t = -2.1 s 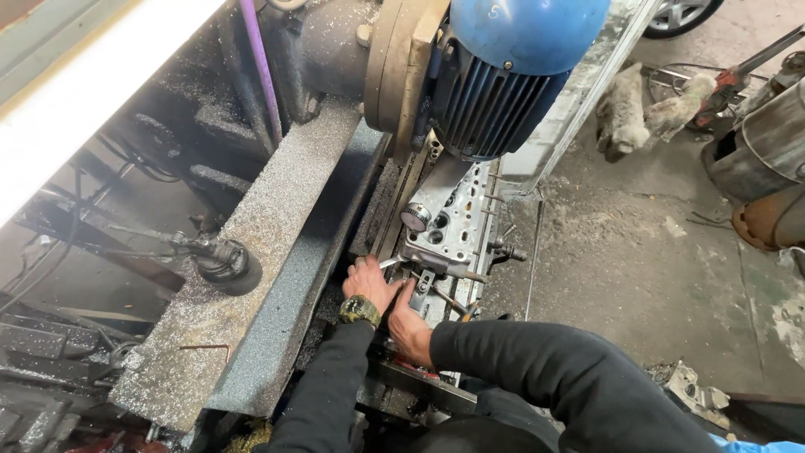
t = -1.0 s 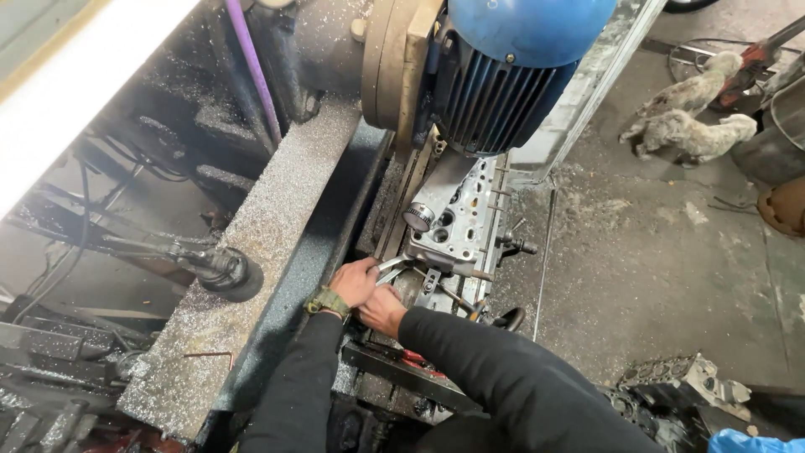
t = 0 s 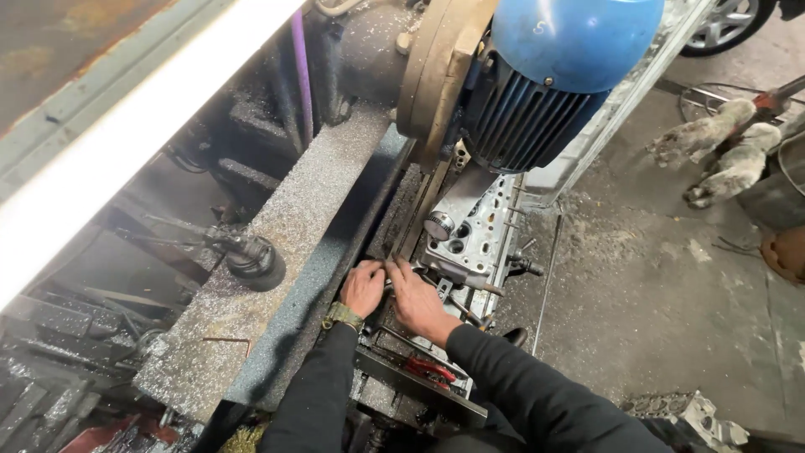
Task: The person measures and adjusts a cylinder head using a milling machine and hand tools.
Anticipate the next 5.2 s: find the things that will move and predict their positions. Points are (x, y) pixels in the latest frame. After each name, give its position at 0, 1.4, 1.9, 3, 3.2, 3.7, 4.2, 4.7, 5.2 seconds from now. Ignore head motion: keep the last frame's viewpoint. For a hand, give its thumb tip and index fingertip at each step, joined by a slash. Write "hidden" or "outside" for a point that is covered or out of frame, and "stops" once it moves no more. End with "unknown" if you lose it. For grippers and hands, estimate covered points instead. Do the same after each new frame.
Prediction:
silver combination wrench: (385, 281) (392, 251) (376, 253) (376, 284) (379, 272) (388, 249) (378, 246) (380, 294) (380, 284)
left hand: (381, 270)/(383, 265) (372, 227)/(374, 227) (352, 237)/(355, 237) (364, 280)/(359, 284) (363, 268)/(357, 270) (373, 232)/(372, 225) (358, 234)/(355, 227) (371, 298)/(368, 289) (368, 282)/(362, 278)

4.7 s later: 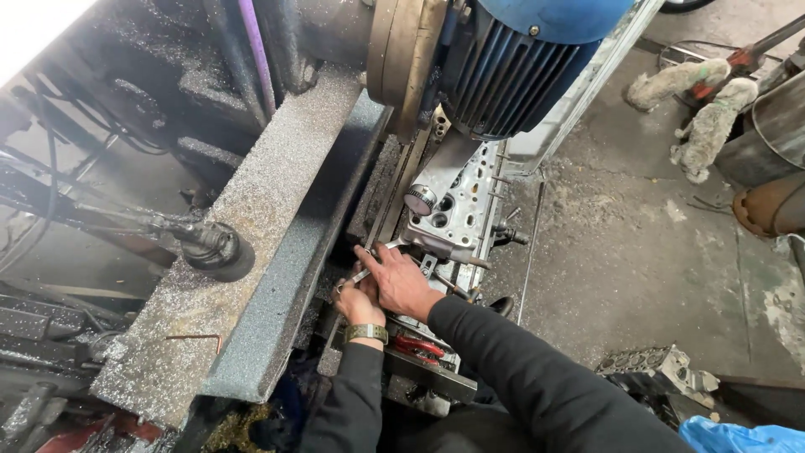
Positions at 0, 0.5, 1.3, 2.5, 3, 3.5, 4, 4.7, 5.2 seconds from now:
silver combination wrench: (362, 273) (362, 263) (367, 220) (368, 272) (366, 268) (357, 239) (359, 235) (361, 236) (367, 235)
left hand: (354, 278)/(350, 269) (349, 262)/(342, 258) (345, 208)/(343, 201) (353, 283)/(368, 268) (349, 269)/(353, 265) (334, 230)/(334, 227) (339, 225)/(336, 220) (342, 227)/(348, 223) (349, 223)/(354, 224)
right hand: (371, 283)/(359, 244) (377, 282)/(362, 244) (384, 288)/(358, 246) (365, 288)/(364, 243) (374, 282)/(364, 244) (387, 286)/(362, 243) (387, 283)/(362, 242) (386, 285)/(363, 244) (380, 289)/(364, 244)

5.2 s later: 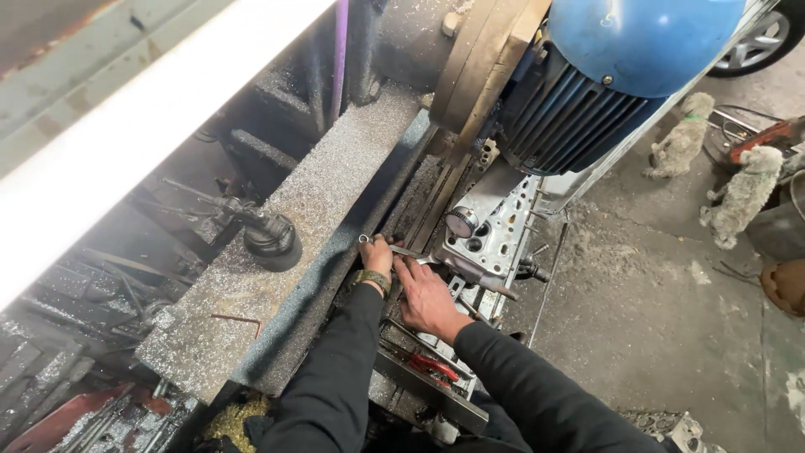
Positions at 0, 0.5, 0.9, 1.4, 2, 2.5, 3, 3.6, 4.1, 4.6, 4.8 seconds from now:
silver combination wrench: (394, 248) (401, 237) (400, 234) (409, 226) (409, 235) (368, 231) (377, 316) (396, 284) (409, 281) (407, 291) (407, 291)
silver combination wrench: (423, 260) (420, 259) (419, 261) (422, 253) (427, 258) (388, 247) (382, 296) (402, 282) (412, 273) (414, 283) (415, 286)
dial gauge on flat metal arm: (462, 223) (462, 223) (462, 223) (462, 223) (462, 223) (462, 223) (462, 223) (465, 216) (469, 213) (473, 217) (478, 221)
left hand: (379, 233)/(383, 235) (391, 220)/(394, 223) (393, 220)/(398, 219) (401, 218)/(406, 218) (401, 225)/(408, 225) (371, 228)/(380, 230) (384, 296)/(391, 293) (411, 298)/(401, 292) (421, 280)/(407, 276) (457, 252)/(454, 225) (461, 256)/(466, 229)
right hand: (406, 302)/(397, 255) (405, 306)/(395, 254) (399, 308)/(392, 256) (403, 306)/(395, 254) (406, 307)/(399, 256) (402, 274)/(389, 249) (452, 294)/(441, 286) (489, 210)/(478, 193) (494, 211)/(490, 199) (499, 213)/(500, 202) (504, 216)/(505, 203)

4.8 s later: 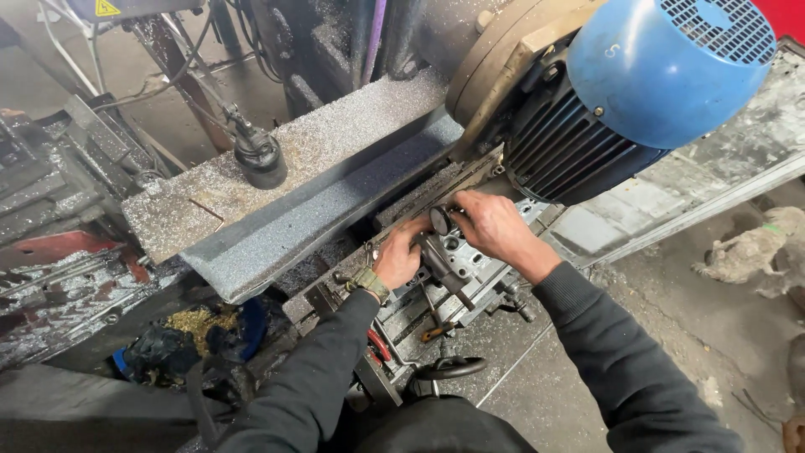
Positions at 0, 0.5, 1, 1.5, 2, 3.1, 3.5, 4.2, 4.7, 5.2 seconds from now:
long offset ring wrench: (386, 337) (386, 337) (386, 337) (386, 337) (364, 309) (464, 351) (565, 259) (529, 231) (539, 165) (501, 127)
dial gauge on flat metal arm: (441, 220) (467, 252) (485, 264) (523, 276) stops
left hand: (415, 246)/(430, 224) (430, 274)/(452, 254) (450, 287)/(468, 269) (467, 326)/(472, 303) (366, 310)/(361, 300) (516, 354)/(501, 333) (641, 257)/(638, 226) (584, 182)/(582, 159) (589, 171)/(586, 139) (587, 170)/(581, 144)
right hand: (454, 218)/(460, 207) (483, 248)/(485, 239) (508, 266)/(506, 255) (552, 283)/(548, 268) (413, 367)/(417, 357) (514, 380)/(506, 377) (620, 259)/(610, 258) (588, 195)/(582, 206) (600, 131)/(595, 136) (576, 128)/(569, 124)

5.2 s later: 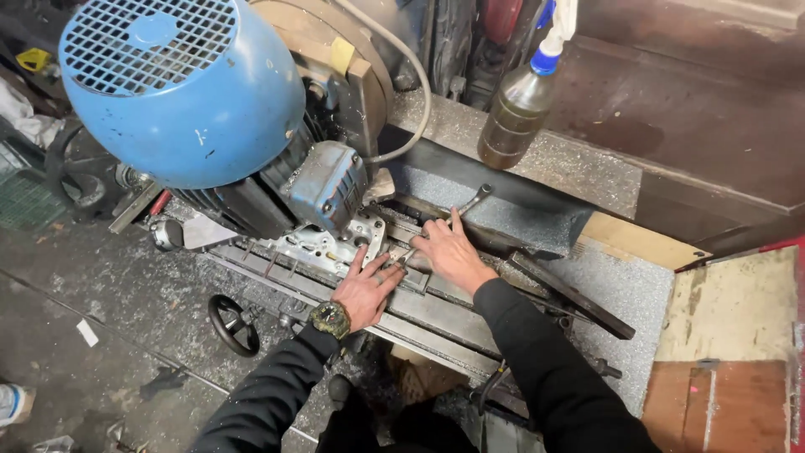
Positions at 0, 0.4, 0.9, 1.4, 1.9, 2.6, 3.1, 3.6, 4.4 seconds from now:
long offset ring wrench: (447, 224) (406, 342) (465, 257) (433, 299) (150, 338) (153, 298) (166, 244) (167, 228) (192, 243)
left hand: (382, 298)/(402, 270) (377, 299)/(399, 268) (374, 303)/(399, 270) (330, 344)/(340, 312) (142, 277)/(149, 273) (188, 192)/(194, 185) (197, 195)/(213, 181) (192, 192)/(199, 184) (192, 192)/(200, 187)
right hand: (417, 255)/(419, 246) (403, 291)/(400, 295) (426, 267)/(426, 261) (415, 308)/(423, 301) (115, 324)/(115, 325) (138, 203)/(141, 205) (135, 221)/(103, 232) (120, 204)/(127, 203) (173, 208)/(170, 215)

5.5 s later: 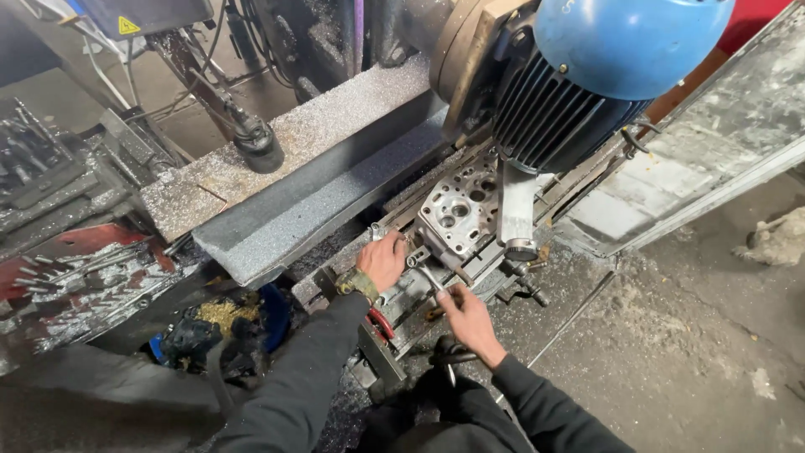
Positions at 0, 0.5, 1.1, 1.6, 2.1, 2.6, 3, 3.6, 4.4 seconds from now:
long offset ring wrench: (443, 294) (385, 323) (386, 308) stops
slotted steel clamp with nut: (416, 258) (415, 257) (413, 257) (398, 259) (395, 253) (400, 263) (405, 264) stops
left hand: (402, 243)/(397, 245) (407, 261)/(402, 256) (409, 261)/(394, 264) (396, 252)/(409, 252) (400, 235)/(413, 248) (406, 252)/(414, 257) (406, 250)/(418, 256) (404, 251)/(410, 259) (400, 246)/(409, 256)
right hand: (437, 297)/(438, 304) (396, 336)/(390, 315) (416, 293)/(419, 288) (402, 268)/(400, 253) (392, 269)/(392, 256) (391, 276)/(402, 258) (400, 273)/(414, 261) (414, 282)/(422, 243) (413, 284)/(426, 245)

